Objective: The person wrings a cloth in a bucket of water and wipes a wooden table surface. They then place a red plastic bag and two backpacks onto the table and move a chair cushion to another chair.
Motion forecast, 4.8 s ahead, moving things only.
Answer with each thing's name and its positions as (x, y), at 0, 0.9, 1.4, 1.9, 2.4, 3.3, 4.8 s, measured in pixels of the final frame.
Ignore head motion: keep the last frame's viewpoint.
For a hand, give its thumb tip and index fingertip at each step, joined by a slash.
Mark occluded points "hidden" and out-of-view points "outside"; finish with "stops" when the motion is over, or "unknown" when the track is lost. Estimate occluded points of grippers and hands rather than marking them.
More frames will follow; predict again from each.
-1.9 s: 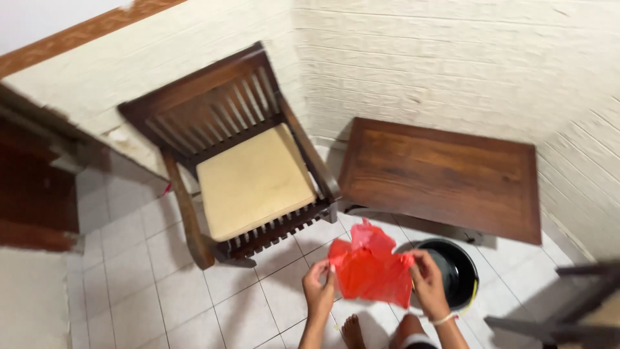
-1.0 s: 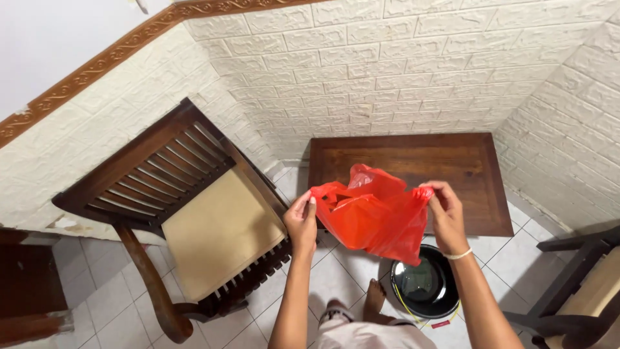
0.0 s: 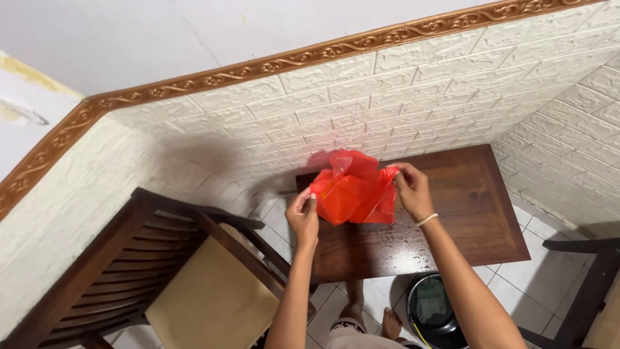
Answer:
left hand: (314, 195)/(311, 187) (328, 198)/(320, 181) (352, 219)/(347, 206) (440, 294)/(438, 273) outside outside outside
right hand: (394, 170)/(388, 165) (403, 215)/(401, 199) (455, 262)/(456, 245) outside/(570, 346) outside outside outside

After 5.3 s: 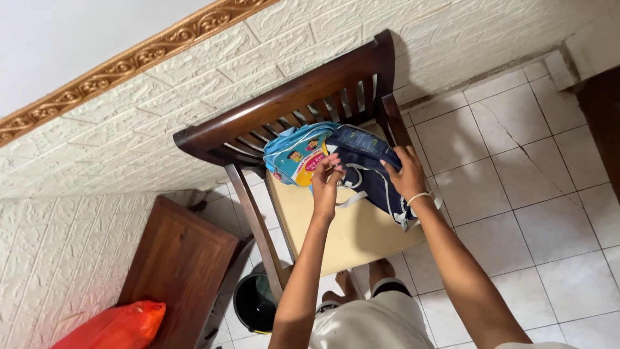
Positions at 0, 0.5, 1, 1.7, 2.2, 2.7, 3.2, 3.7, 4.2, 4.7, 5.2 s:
navy blue backpack: (373, 170) (366, 191) (323, 267) (198, 340) (158, 318) (122, 298) (114, 288) (100, 285) stops
left hand: (342, 172)/(338, 156) (314, 206)/(308, 189) outside/(217, 346) outside outside outside/(55, 346) (71, 331)/(58, 322) (84, 315)/(62, 321) (162, 257)/(150, 251) (245, 196)/(237, 184) (274, 161)/(263, 140)
right hand: (383, 165)/(391, 153) (372, 213)/(374, 204) (313, 329)/(306, 331) outside (111, 347)/(92, 346) (88, 304)/(75, 302) (74, 294)/(66, 288) (155, 268)/(151, 259) (166, 247)/(160, 232) (287, 175)/(286, 158) (320, 138)/(322, 120)

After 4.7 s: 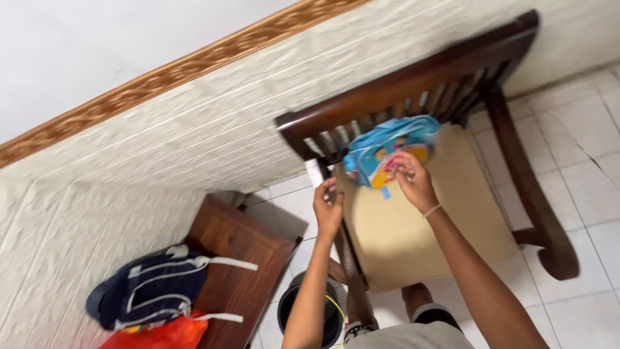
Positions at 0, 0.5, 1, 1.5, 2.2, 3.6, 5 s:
light blue cartoon backpack: (389, 150) (388, 155) (387, 168) (383, 178) (233, 255) (187, 290) (187, 290)
left hand: (340, 194)/(333, 180) (369, 158)/(360, 134) (371, 173)/(368, 161) (343, 191)/(334, 188) (171, 318)/(159, 323) (162, 345)/(145, 343) outside
right hand: (393, 172)/(394, 153) (425, 135)/(428, 115) (416, 155)/(419, 142) (395, 161)/(408, 148) (198, 257)/(189, 251) (178, 303)/(166, 283) outside

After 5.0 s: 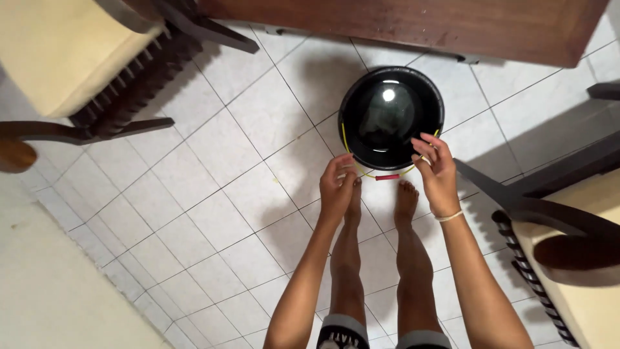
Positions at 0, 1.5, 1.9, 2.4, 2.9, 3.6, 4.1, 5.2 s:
beige seat cushion with dark stain: (581, 271) (581, 271) (581, 271) (581, 271) (581, 271) (581, 271) (581, 271) outside
grey-green cloth: (386, 121) (378, 132) (383, 129) (381, 136) stops
left hand: (352, 176)/(350, 155) (366, 147)/(365, 133) (371, 154)/(370, 140) (380, 152)/(373, 130) (392, 165)/(398, 151) (523, 288)/(541, 278) outside outside
right hand: (413, 159)/(422, 135) (383, 144)/(386, 140) (387, 147)/(387, 139) (393, 155)/(393, 139) (419, 184)/(423, 171) (541, 300)/(552, 293) outside outside

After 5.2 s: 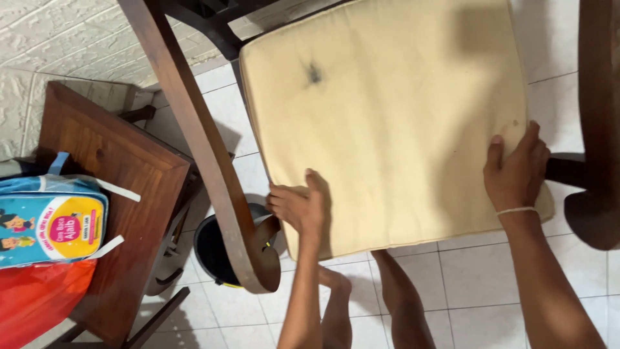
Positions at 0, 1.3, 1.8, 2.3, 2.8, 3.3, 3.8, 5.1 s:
beige seat cushion with dark stain: (392, 126) (427, 282) (443, 342) outside outside outside outside outside
left hand: (309, 172)/(272, 184) (302, 318)/(287, 312) outside outside outside outside outside outside
right hand: (499, 142)/(534, 124) (540, 348)/(604, 323) outside outside outside outside outside outside

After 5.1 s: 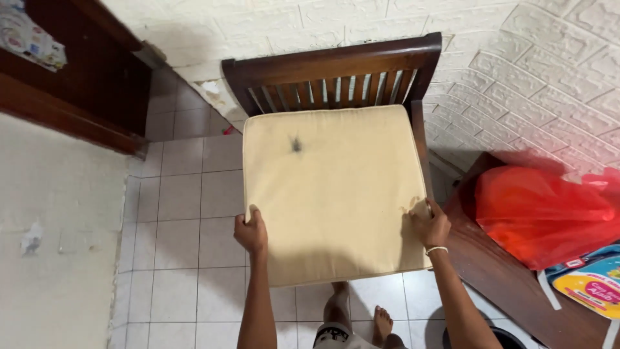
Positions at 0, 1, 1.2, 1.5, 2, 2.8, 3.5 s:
left hand: (256, 211)/(251, 218) (315, 208)/(310, 193) (331, 203)/(327, 189) (394, 238)/(395, 219) outside outside outside
right hand: (411, 213)/(427, 200) (394, 226)/(398, 217) (431, 237)/(436, 225) (510, 313)/(519, 299) outside outside outside

